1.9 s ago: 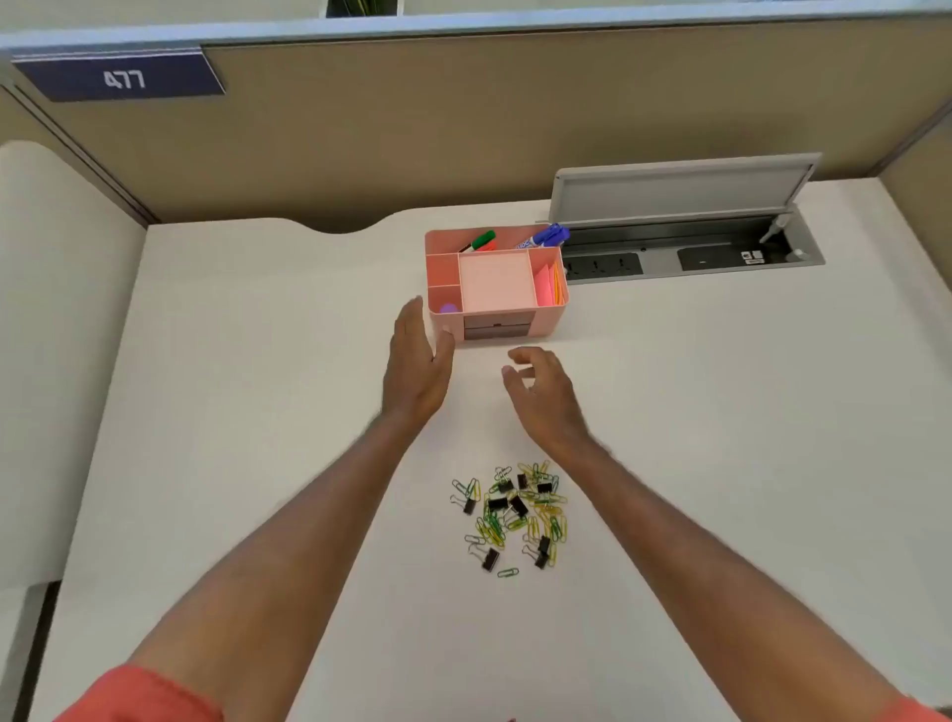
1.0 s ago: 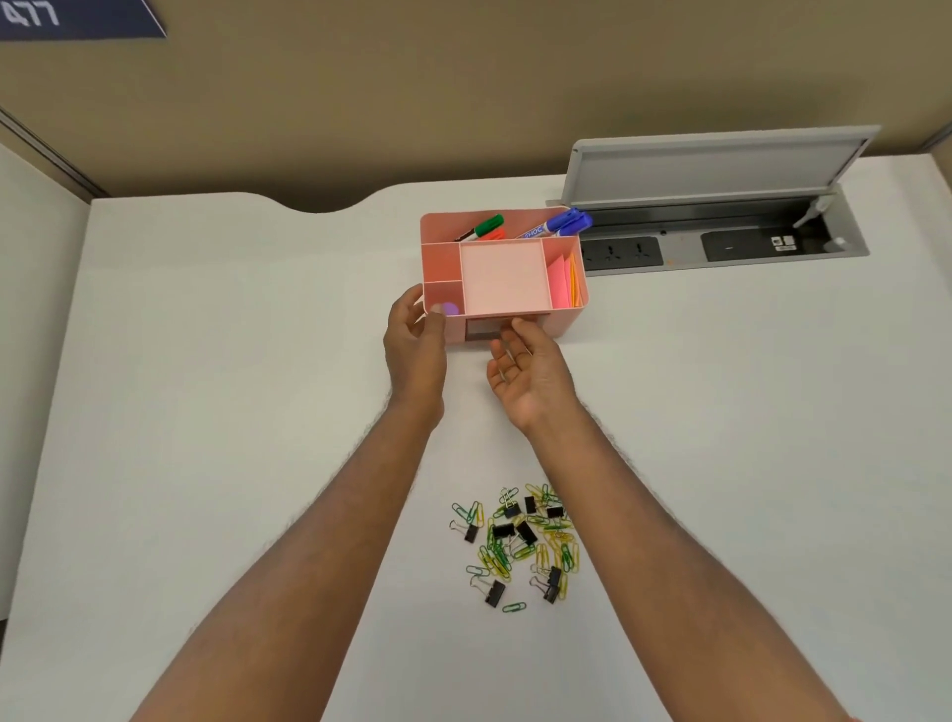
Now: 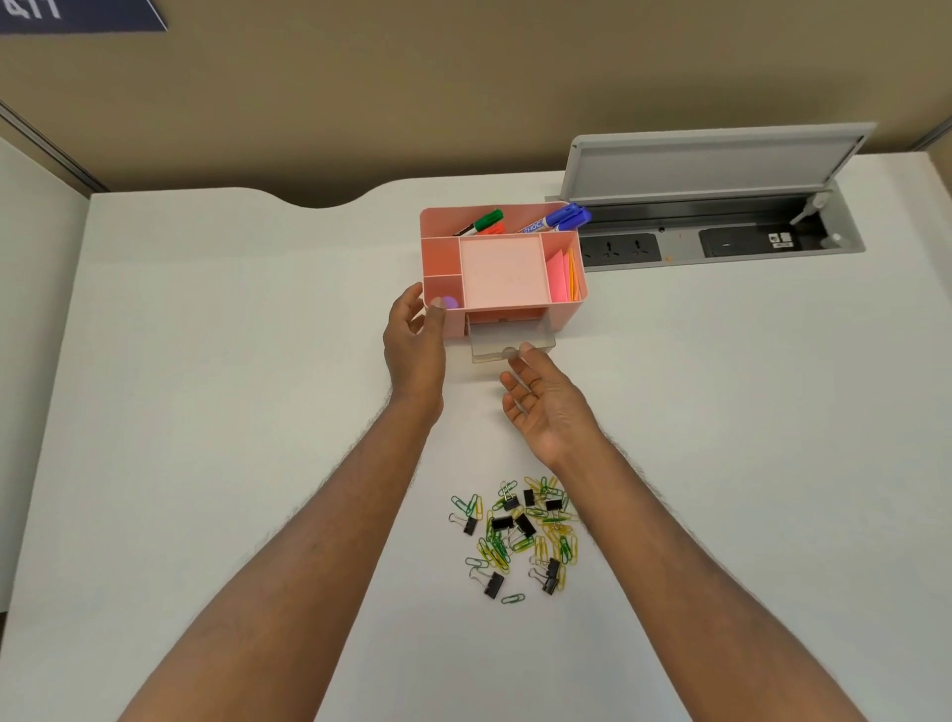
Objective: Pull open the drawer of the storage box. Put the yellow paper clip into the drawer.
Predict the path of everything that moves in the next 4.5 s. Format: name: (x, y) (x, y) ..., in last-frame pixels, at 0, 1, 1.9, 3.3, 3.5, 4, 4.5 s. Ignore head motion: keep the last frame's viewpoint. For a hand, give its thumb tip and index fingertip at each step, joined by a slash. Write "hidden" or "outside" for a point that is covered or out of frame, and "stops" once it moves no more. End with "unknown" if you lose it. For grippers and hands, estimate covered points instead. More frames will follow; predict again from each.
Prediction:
small black binder clip: (553, 505) (566, 523) hidden (584, 536) stops
bunch of yellow and green paper clips: hidden hidden hidden (568, 472) (556, 403) (511, 316) (511, 338)
yellow paper clip: hidden hidden hidden hidden (485, 435) (496, 317) (490, 330)
left hand: (434, 297)/(416, 287) (512, 547)/(503, 531) (480, 520)/(477, 488) (466, 489)/(475, 484) (480, 445)/(490, 441) (488, 327)/(499, 316) (482, 331)/(498, 316)
right hand: (521, 351)/(516, 354) (555, 527)/(559, 517) (561, 504)/(548, 495) (580, 479)/(566, 474) (561, 404)/(555, 395) (522, 320)/(509, 319) (535, 324)/(516, 319)

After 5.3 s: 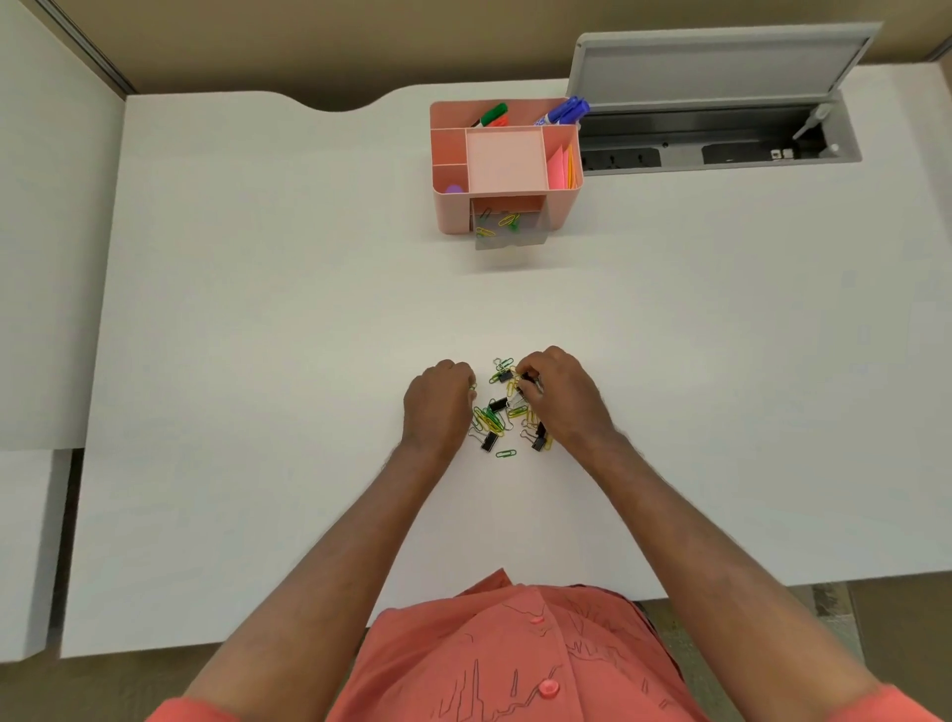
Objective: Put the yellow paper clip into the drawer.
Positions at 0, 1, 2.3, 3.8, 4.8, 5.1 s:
yellow paper clip: hidden hidden (494, 355) (501, 225) (501, 225) hidden
yellow paper clip: hidden hidden hidden (515, 379) (533, 312) (517, 214)
green paper clip: hidden hidden hidden (485, 414) (484, 364) (483, 264)
left hand: (466, 391)/(467, 386) (486, 381)/(491, 379) (493, 348)/(495, 347) (488, 431)/(482, 404) (477, 369)/(486, 368) (482, 262)/(484, 259)
right hand: (523, 384)/(520, 374) (599, 372)/(591, 367) (543, 370)/(528, 365) (522, 385)/(515, 363) (538, 324)/(528, 312) (527, 215)/(519, 210)

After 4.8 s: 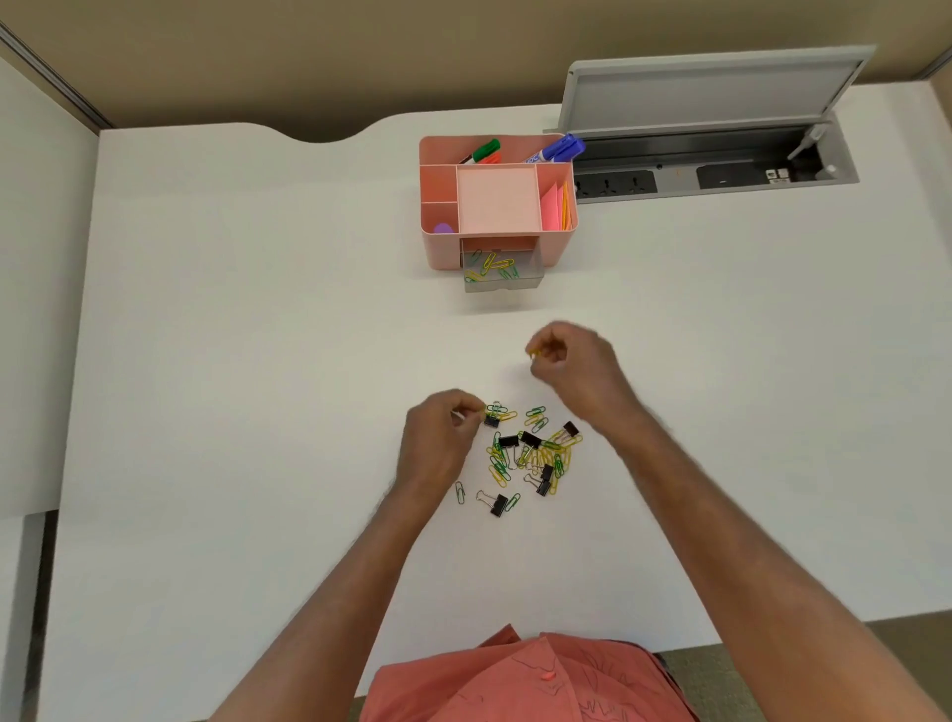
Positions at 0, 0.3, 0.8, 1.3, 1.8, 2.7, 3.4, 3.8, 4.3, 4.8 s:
small black binder clip: (571, 429) (571, 429) (571, 429) (574, 428) (569, 420) (560, 407) stops
black binder clip: (507, 441) (507, 441) (507, 441) (507, 441) (507, 441) hidden (526, 433) (532, 416) stops
yellow paper clip: (534, 354) (514, 254) (513, 267) hidden hidden hidden hidden hidden hidden hidden
green paper clip: (483, 409) (481, 308) (499, 255) hidden hidden hidden hidden hidden hidden hidden
bunch of yellow paper clips: hidden hidden hidden hidden hidden hidden (530, 455) (522, 448) (524, 439) (516, 434)
bunch of yellow paper clips: hidden hidden hidden hidden hidden (556, 449) (559, 441) (556, 440) (535, 436) (558, 419)
left hand: (477, 415)/(486, 414) (479, 306)/(482, 303) (492, 247)/(500, 236) (498, 434)/(497, 430) (519, 464)/(499, 448) (518, 455)/(507, 439) (517, 424)/(509, 449) (526, 453)/(515, 424) (503, 455)/(513, 444) (508, 442)/(515, 441)
right hand: (539, 367)/(529, 356) (525, 255)/(516, 250) (558, 280)/(541, 272) (571, 433)/(558, 425) (557, 465)/(568, 437) (556, 462)/(546, 440) (556, 457)/(553, 432) (536, 455)/(556, 425) (555, 461)/(539, 441) (555, 432)/(547, 426)

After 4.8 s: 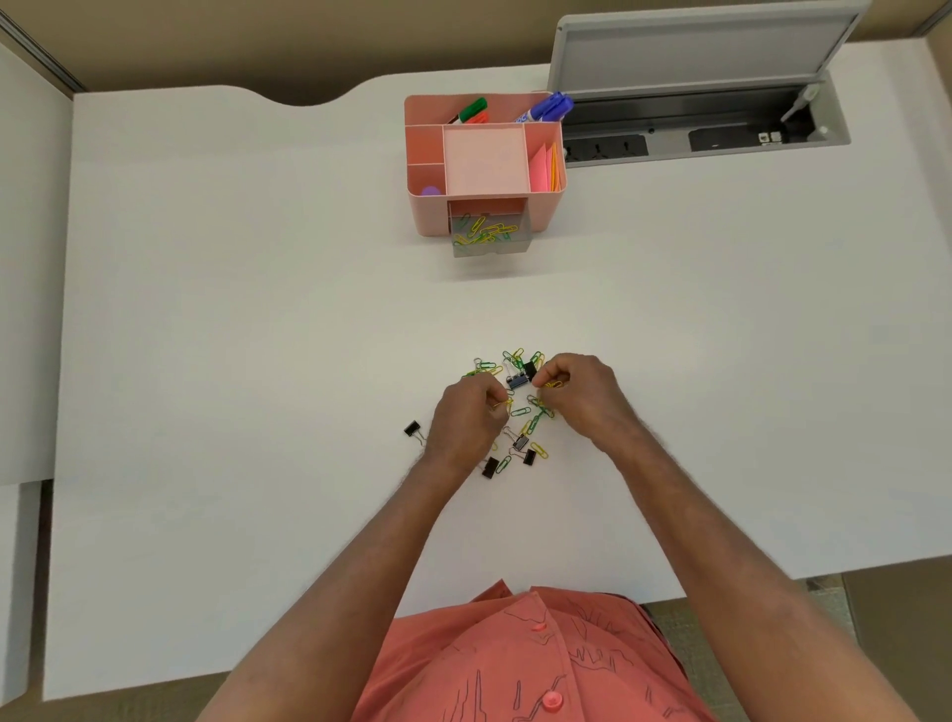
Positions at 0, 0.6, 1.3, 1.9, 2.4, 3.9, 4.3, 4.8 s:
bunch of yellow paper clips: (506, 397) (477, 195) (485, 231) (485, 231) (485, 231) hidden hidden hidden
bunch of yellow paper clips: (547, 383) (501, 201) (497, 232) (497, 232) (497, 232) hidden hidden hidden
bunch of green paper clips: hidden (535, 409) (535, 409) (538, 413) (533, 414) (483, 235) stops
left hand: (498, 405)/(504, 404) (464, 207)/(470, 200) (471, 249)/(478, 242) (499, 431)/(517, 387) (497, 419)/(507, 401) (487, 412)/(499, 412) (496, 411)/(500, 415) (505, 401)/(516, 398)
right hand: (544, 395)/(536, 388) (506, 208)/(501, 199) (539, 228)/(529, 222) (539, 434)/(532, 390) (543, 416)/(531, 409) (505, 208)/(491, 206) (552, 411)/(541, 393) (555, 419)/(549, 418)

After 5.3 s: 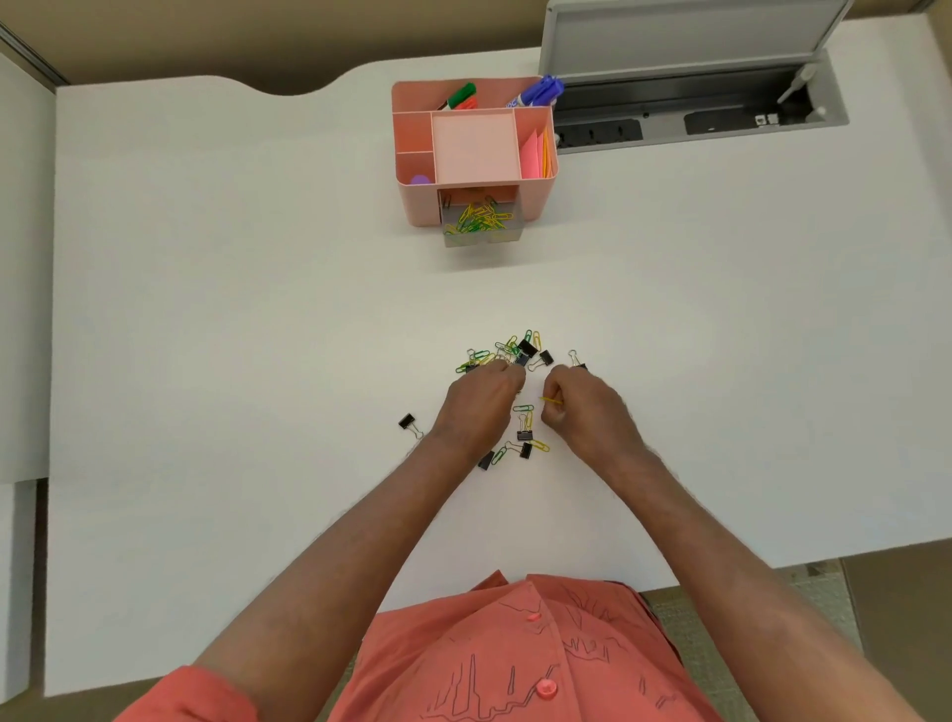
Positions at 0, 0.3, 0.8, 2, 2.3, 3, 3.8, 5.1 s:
small black binder clip: hidden hidden hidden (478, 365) (483, 378) (490, 415) stops
black binder clip: (522, 357) (522, 357) (522, 357) (527, 369) (542, 407) hidden hidden (542, 406)
black binder clip: (528, 348) (528, 348) (528, 348) (532, 359) (546, 396) hidden hidden (546, 391)
yellow paper clip: (550, 400) (518, 234) (490, 213) hidden hidden hidden hidden hidden
green paper clip: (516, 368) (509, 368) (493, 307) hidden hidden hidden hidden hidden
bunch of yellow and green paper clips: hidden hidden hidden (491, 361) (491, 361) (488, 362) (489, 362) (469, 219)
bunch of green paper clips: hidden hidden hidden (512, 349) (512, 349) (505, 359) (507, 357) (482, 210)
left hand: (495, 393)/(511, 388) (496, 395)/(510, 392) (484, 302)/(490, 300) (473, 370)/(474, 367) (476, 383)/(478, 377) (478, 380)/(482, 353) (482, 371)/(487, 371) (476, 316)/(480, 311)
right hand: (553, 401)/(550, 395) (520, 245)/(517, 238) (510, 200)/(502, 194) (531, 383)/(524, 359) (543, 416)/(539, 394) (506, 372)/(499, 341) (512, 367)/(504, 361) (521, 299)/(509, 296)

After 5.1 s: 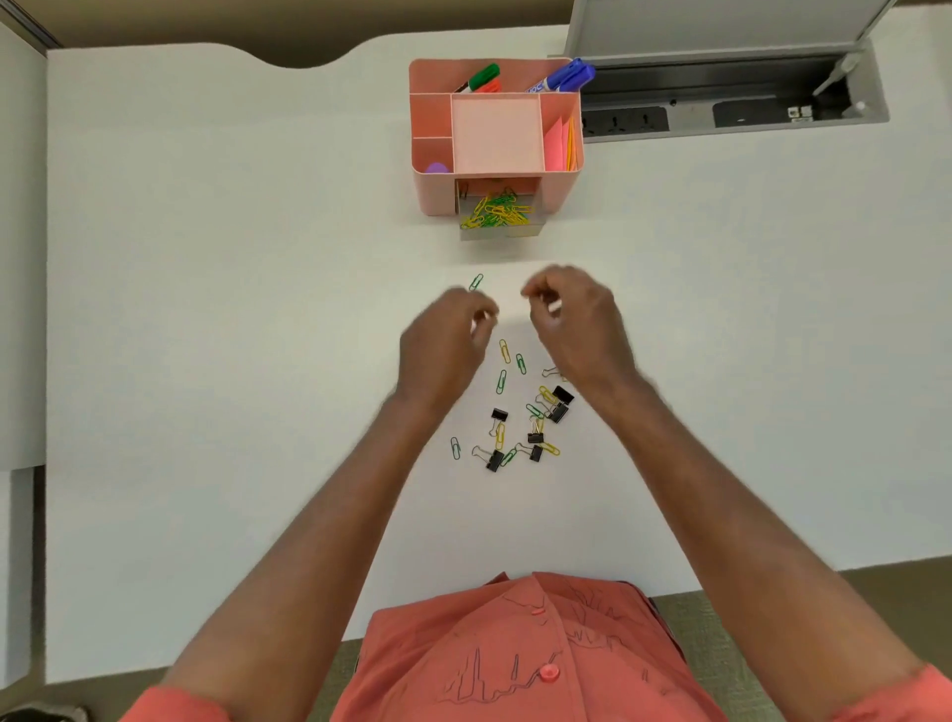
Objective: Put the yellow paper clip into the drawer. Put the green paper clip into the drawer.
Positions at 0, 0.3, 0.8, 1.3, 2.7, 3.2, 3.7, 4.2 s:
small black binder clip: (500, 415) (500, 415) (505, 411) (462, 371) (436, 354) stops
black binder clip: (558, 412) (562, 410) (555, 411) (548, 392) (426, 377) stops
black binder clip: (562, 396) (564, 398) (562, 406) (562, 393) (463, 363) stops
black binder clip: (495, 462) (495, 462) (495, 462) (495, 462) (493, 450) (465, 403) stops
left hand: (493, 315)/(496, 310) (504, 423)/(506, 408) (500, 416)/(505, 405) (460, 376)/(463, 370) (408, 402)/(416, 391) (453, 403)/(456, 393) (537, 455)/(541, 435) (527, 456)/(539, 437)
right hand: (540, 299)/(528, 295) (553, 415)/(550, 389) (551, 424)/(549, 406) (535, 402)/(538, 396) (484, 453)/(488, 432) (545, 379)/(545, 375) (599, 381)/(598, 363) (576, 376)/(564, 353)

